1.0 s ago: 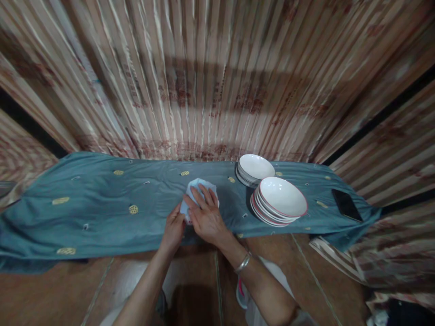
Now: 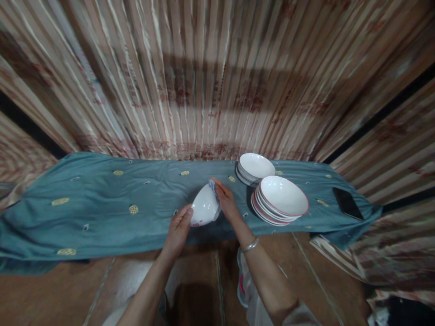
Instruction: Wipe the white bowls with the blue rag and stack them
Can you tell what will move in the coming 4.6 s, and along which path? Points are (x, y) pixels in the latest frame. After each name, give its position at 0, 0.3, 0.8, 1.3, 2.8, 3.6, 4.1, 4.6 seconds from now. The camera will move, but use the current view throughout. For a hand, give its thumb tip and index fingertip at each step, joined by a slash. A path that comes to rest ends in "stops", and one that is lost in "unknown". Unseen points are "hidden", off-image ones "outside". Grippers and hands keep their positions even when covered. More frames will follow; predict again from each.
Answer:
white bowl with red flower pattern: (203, 206) (195, 206) (190, 206) (188, 206) (180, 204) (189, 203) stops
light blue rag: (215, 196) (201, 189) (196, 192) (207, 199) (195, 209) (206, 202) (199, 200) (201, 196)
left hand: (192, 209)/(194, 206) (187, 208)/(190, 204) (182, 206)/(187, 203) (174, 203)/(180, 200) (165, 208)/(173, 199) (176, 203)/(182, 200) (177, 203)/(183, 199) unknown
right hand: (215, 185)/(208, 179) (203, 196)/(197, 185) (198, 200)/(193, 187) (208, 193)/(204, 187) (192, 223)/(193, 204) (207, 195)/(203, 187) (199, 215)/(191, 200) (202, 204)/(199, 189)

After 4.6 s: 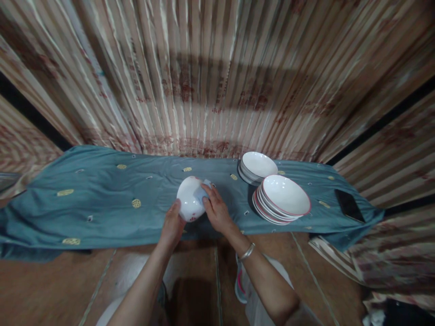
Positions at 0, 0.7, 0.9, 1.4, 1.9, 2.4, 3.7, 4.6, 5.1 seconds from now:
white bowl with red flower pattern: (187, 198) (185, 199) (186, 199) (187, 199) (191, 197) (197, 201) (188, 201) (186, 196) (202, 192)
light blue rag: (203, 192) (202, 198) (202, 196) (205, 196) (205, 192) (203, 184) (204, 197) (194, 204) (197, 193)
right hand: (204, 200)/(202, 185) (199, 212)/(197, 195) (200, 210)/(197, 192) (203, 206)/(202, 191) (202, 217)/(193, 201) (199, 200)/(192, 186) (204, 201)/(205, 189) (185, 226)/(180, 208) (187, 218)/(177, 207)

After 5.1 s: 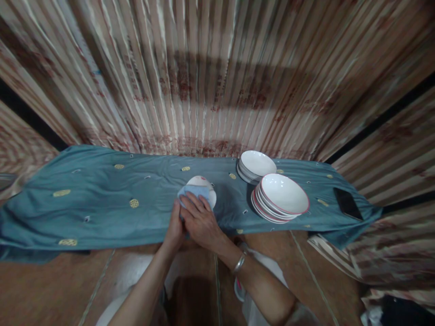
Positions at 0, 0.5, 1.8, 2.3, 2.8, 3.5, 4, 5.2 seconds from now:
white bowl with red flower pattern: (200, 191) (197, 201) (194, 200) (189, 201) (183, 200) (183, 195) (198, 190) (197, 196)
light blue rag: (195, 192) (201, 184) hidden (208, 201) (204, 202) (189, 201) (196, 192) (214, 196)
left hand: (179, 199)/(188, 198) (184, 200)/(194, 199) (177, 198)/(186, 191) (173, 202)/(180, 193) (167, 202)/(175, 192) (167, 201)/(181, 195) (176, 196)/(188, 195) (197, 204)/(196, 203)
right hand: (185, 218)/(175, 207) (196, 199)/(191, 186) unknown

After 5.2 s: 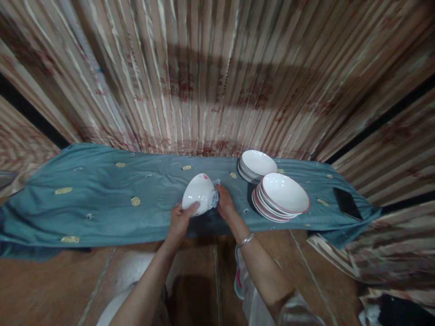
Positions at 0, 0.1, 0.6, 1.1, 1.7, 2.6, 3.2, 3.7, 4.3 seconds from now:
white bowl with red flower pattern: (198, 195) (201, 195) (203, 200) (207, 203) (206, 201) (208, 204) stops
light blue rag: (215, 195) (217, 194) (217, 185) (223, 193) (215, 190) (201, 192) (196, 215) (228, 212) (223, 192)
left hand: (199, 202)/(197, 201) (203, 206)/(200, 204) (207, 218)/(207, 214) (209, 220)/(179, 195) (210, 217)/(193, 198) (213, 218)/(195, 195) (210, 219)/(200, 199) (211, 219)/(196, 195) (211, 218)/(197, 196)
right hand: (216, 183)/(211, 184) (217, 183)/(212, 185) (221, 183)/(216, 180) (223, 193)/(221, 190) (216, 188)/(213, 187) (203, 193)/(194, 186) (203, 215)/(197, 219) (228, 213)/(223, 216) (227, 192)/(217, 190)

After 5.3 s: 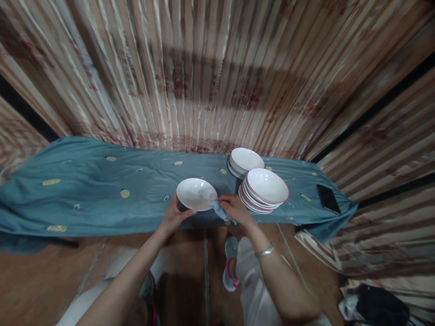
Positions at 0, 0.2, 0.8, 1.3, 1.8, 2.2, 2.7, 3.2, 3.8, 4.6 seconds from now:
white bowl with red flower pattern: (196, 195) (195, 194) (192, 189) (257, 176) (268, 180) stops
light blue rag: (220, 211) (223, 214) (217, 216) (286, 212) (293, 211) (289, 211) (288, 212) (297, 213) (234, 227) (201, 192)
left hand: (197, 208)/(186, 190) (196, 209)/(181, 188) (194, 205)/(177, 184) (262, 195)/(238, 164) (270, 194)/(252, 168) (269, 196)/(253, 171) (272, 197)/(254, 171) (270, 200)/(246, 169) (224, 203)/(210, 189) unknown
right hand: (221, 203)/(214, 204) (219, 200)/(221, 212) (215, 202)/(210, 188) (289, 195)/(279, 178) (296, 194)/(286, 183) (294, 197)/(283, 186) (294, 198)/(284, 185) (303, 197)/(298, 183) (231, 211)/(217, 205) (206, 184)/(204, 181)

